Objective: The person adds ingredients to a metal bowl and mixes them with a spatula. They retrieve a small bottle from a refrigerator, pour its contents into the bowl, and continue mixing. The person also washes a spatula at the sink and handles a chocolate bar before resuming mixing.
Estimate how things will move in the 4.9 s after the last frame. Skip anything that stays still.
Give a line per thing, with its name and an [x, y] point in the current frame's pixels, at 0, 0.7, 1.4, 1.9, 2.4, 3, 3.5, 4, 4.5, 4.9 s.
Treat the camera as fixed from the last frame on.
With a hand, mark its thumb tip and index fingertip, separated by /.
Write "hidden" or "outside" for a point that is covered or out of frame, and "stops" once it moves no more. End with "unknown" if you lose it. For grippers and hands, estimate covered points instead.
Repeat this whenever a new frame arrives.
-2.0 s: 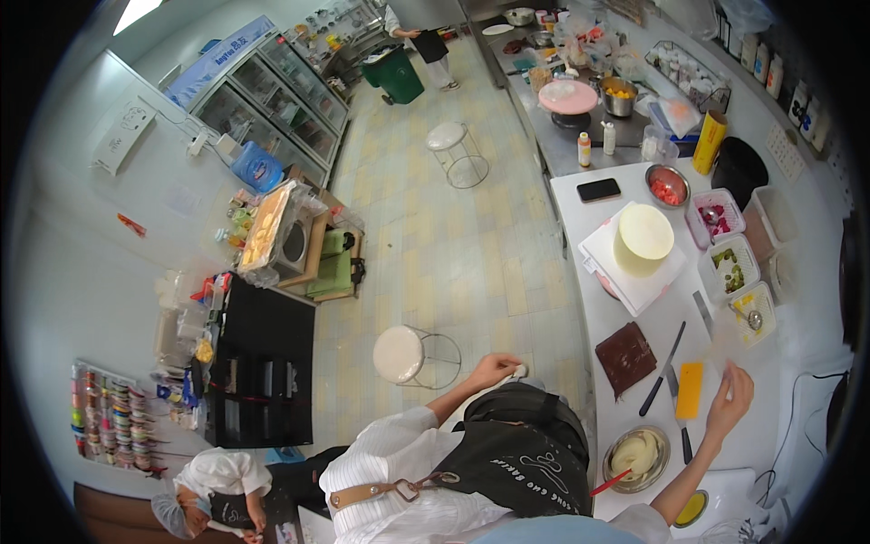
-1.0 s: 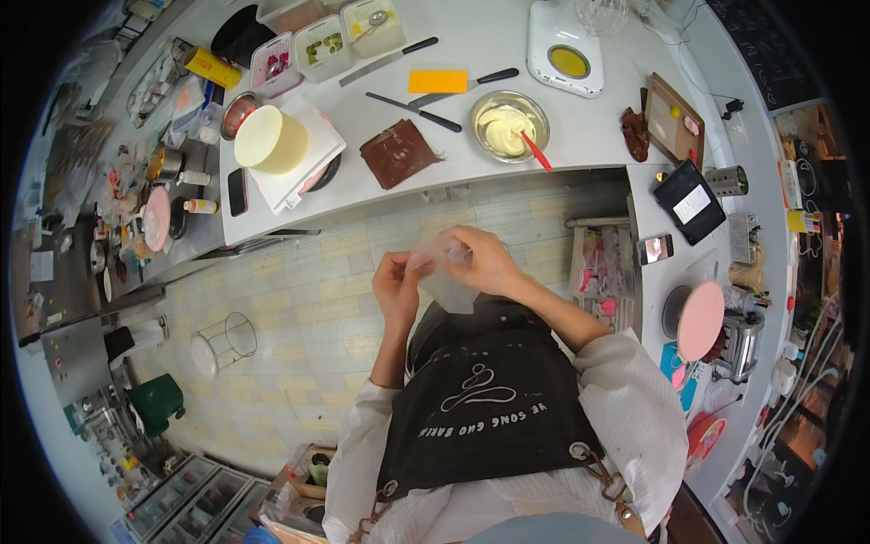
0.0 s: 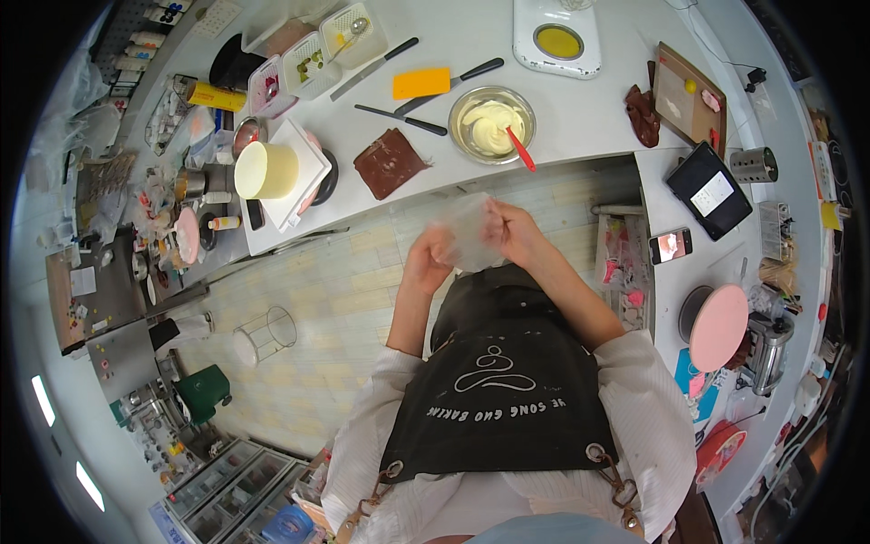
clear plastic piping bag: [469, 234] [393, 245] [416, 245] [430, 241] [424, 259] [404, 203] [455, 176] stops
red spatula: [519, 147] [519, 147] [519, 147] [519, 147] [519, 147] [514, 149] [523, 133] [531, 103] [526, 137] [532, 148]
left hand: [427, 225]/[429, 239] [401, 254]/[389, 216] [441, 231]/[440, 203] [423, 231]/[418, 187] [418, 242]/[410, 216] [422, 171]/[416, 164] [475, 157]/[471, 160] [469, 149]/[460, 153] [467, 151]/[455, 155] [468, 153]/[459, 160]
right hand: [495, 197]/[499, 210] [411, 195]/[395, 200] [439, 199]/[431, 196] [475, 220]/[462, 206] [448, 252]/[449, 231] [516, 176]/[534, 153] [532, 147]/[535, 147] [555, 110]/[552, 105] [554, 130]/[545, 124] [550, 154]/[550, 153]

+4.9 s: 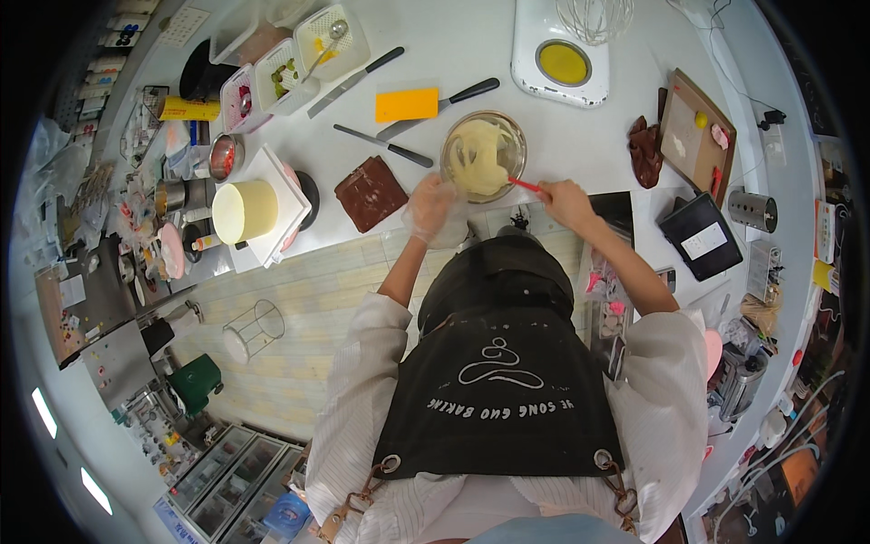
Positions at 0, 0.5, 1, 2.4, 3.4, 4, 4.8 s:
red spatula: [522, 184] [511, 161] [476, 168] [490, 169] [491, 207] [513, 154] [520, 169]
metal bowl of pale yellow cream: [484, 156] [480, 160] [489, 175] [463, 161] [464, 165] [469, 167] [472, 166]
left hand: [454, 190]/[444, 196] [452, 196]/[449, 202] [449, 196]/[442, 194] stops
right hand: [541, 192]/[541, 189] [528, 170]/[523, 178] [495, 155]/[490, 152] [509, 167]/[503, 163] [502, 211]/[501, 217] [533, 163]/[532, 159] [539, 174]/[534, 166]

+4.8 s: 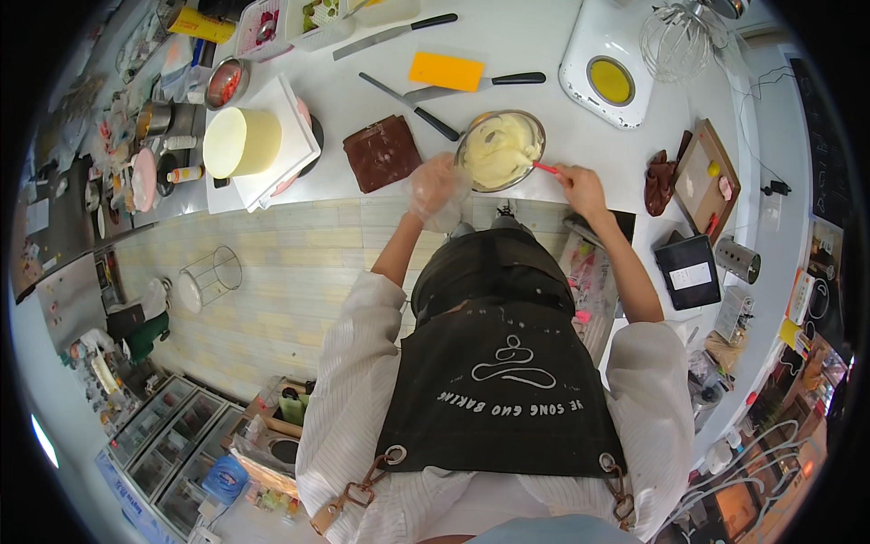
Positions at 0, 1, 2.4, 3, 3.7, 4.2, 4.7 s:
clear plastic piping bag: [439, 192] [424, 190] [432, 203] [401, 204] [342, 176] [366, 195] [255, 228]
red spatula: [541, 166] [529, 155] [501, 174] [564, 122] [535, 128] stops
metal bowl of pale yellow cream: [500, 151] [497, 132] stops
left hand: [462, 175]/[455, 168] [445, 179]/[440, 155] [462, 237]/[496, 182] [399, 218]/[407, 163] [357, 165]/[361, 134] [362, 166]/[379, 122] [230, 209]/[254, 164]
right hand: [558, 176]/[555, 167] [550, 170]/[541, 170] [576, 169]/[528, 155] [611, 140]/[594, 121] [571, 239]/[587, 215] [580, 358]/[592, 351] [492, 317]/[505, 309]

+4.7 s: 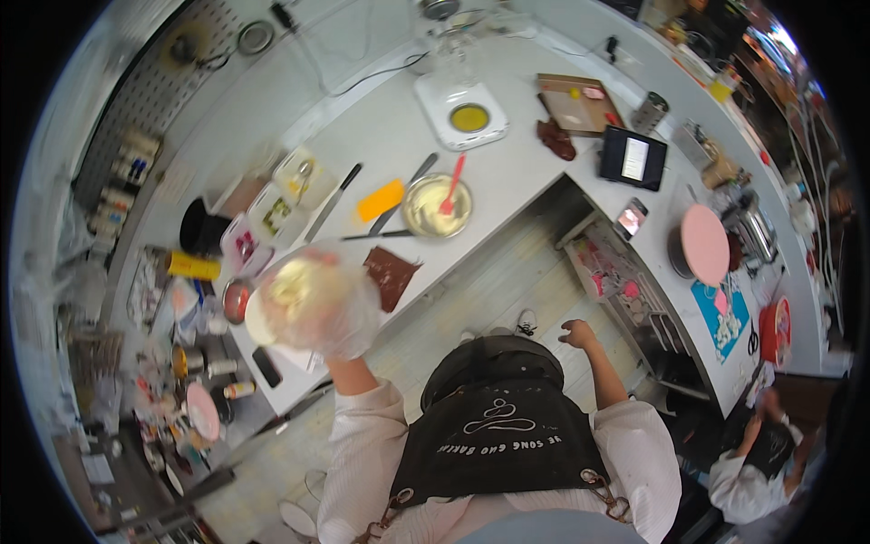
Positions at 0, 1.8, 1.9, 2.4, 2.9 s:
clear plastic piping bag: [313, 305] [408, 269] [411, 269] [416, 255] [423, 255]
red spatula: [453, 185] [458, 197] [457, 191] [453, 204] [483, 196]
left hand: [290, 291]/[295, 263] [418, 251]/[414, 253] [423, 250]/[419, 256] [429, 240]/[423, 246] [429, 232]/[420, 239]
right hand: [556, 339]/[561, 326] [467, 188]/[469, 185] [470, 181]/[471, 178] [463, 189]/[462, 187] [504, 195]/[504, 192]

